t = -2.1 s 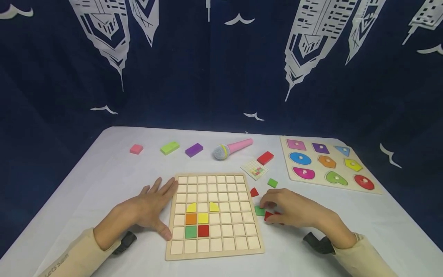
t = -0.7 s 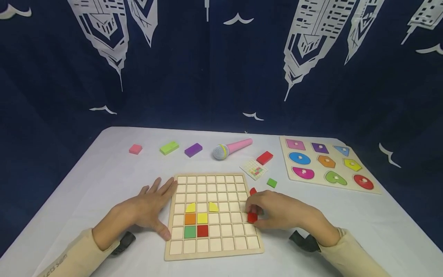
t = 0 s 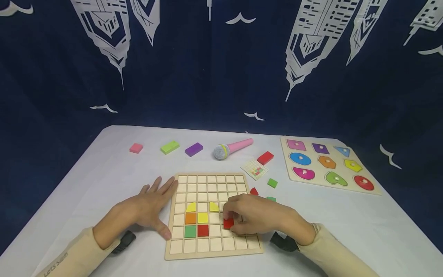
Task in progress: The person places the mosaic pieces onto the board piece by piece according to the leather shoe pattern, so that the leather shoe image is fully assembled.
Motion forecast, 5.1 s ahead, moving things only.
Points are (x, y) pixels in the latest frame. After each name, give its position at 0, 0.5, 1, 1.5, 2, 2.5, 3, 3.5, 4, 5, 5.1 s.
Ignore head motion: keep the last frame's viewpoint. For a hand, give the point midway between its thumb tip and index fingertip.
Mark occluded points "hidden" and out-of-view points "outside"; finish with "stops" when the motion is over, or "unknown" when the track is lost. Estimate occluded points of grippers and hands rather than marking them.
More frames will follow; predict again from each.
red square mosaic tile: (228, 224) (216, 231) stops
lime green square mosaic tile: (273, 183) (273, 183) (273, 183) (273, 183) (273, 183) (273, 183) (273, 183) (272, 184) (271, 185) (245, 210) (244, 210)
right hand: (234, 225) (220, 233) (227, 234) (254, 220) (268, 203) (275, 195) (276, 187) (277, 189) (276, 187) (252, 213) (251, 214)

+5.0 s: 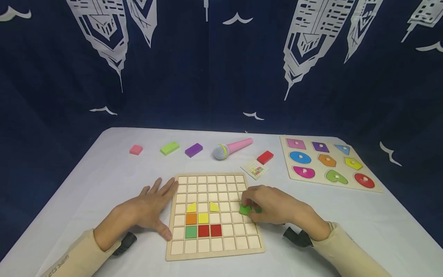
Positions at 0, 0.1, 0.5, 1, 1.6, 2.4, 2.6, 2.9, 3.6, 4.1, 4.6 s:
lime green square mosaic tile: (245, 210) (244, 210) (233, 224) (229, 228) stops
green square mosaic tile: (272, 201) (272, 201) (272, 201) (272, 201) (272, 201) (272, 201) (272, 201) (272, 201) (272, 201) (271, 203) (259, 212)
right hand: (252, 213) (251, 214) (241, 226) (236, 230) (237, 232) (273, 206) (275, 205) (275, 205) (275, 206) (275, 206) (265, 216)

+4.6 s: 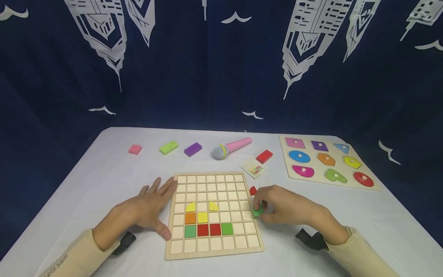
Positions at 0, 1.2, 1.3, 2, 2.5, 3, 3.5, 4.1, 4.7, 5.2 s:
green square mosaic tile: (258, 212) (242, 223) (241, 224) (239, 227) stops
right hand: (264, 215) (246, 226) (246, 225) (244, 229) (245, 237) (247, 228) (267, 210) (268, 209) (263, 210) (259, 208)

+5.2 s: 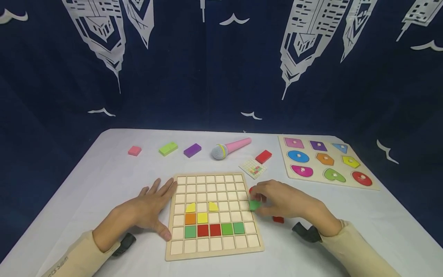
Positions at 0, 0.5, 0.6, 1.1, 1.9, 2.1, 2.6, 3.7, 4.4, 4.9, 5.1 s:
green square mosaic tile: (255, 205) (231, 211) (228, 212) (214, 214) stops
right hand: (259, 208) (237, 214) (235, 214) (220, 215) (221, 220) (221, 221) (222, 226) (228, 230) (260, 202) (271, 210) (274, 214)

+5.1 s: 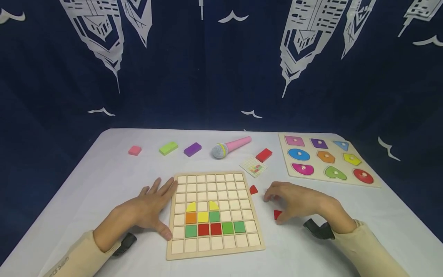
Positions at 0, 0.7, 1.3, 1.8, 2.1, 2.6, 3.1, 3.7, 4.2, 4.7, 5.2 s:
red square mosaic tile: (278, 215) (265, 204) (230, 211) (227, 215) stops
right hand: (275, 213) (267, 209) (233, 214) (229, 219) (230, 218) (230, 218) (234, 208) (249, 191) (257, 191) stops

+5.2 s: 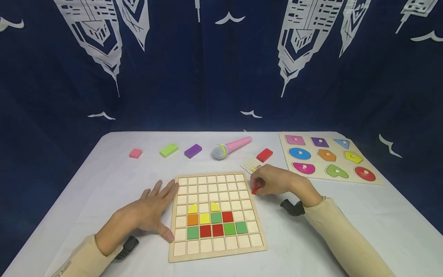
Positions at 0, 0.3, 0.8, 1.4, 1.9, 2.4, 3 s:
red quarter-circle mosaic tile: (255, 189) (253, 190) (249, 191) (250, 194) (249, 199) (245, 208) (240, 214)
right hand: (261, 193) (259, 191) (251, 190) (252, 192) (252, 196) (248, 205) (242, 210)

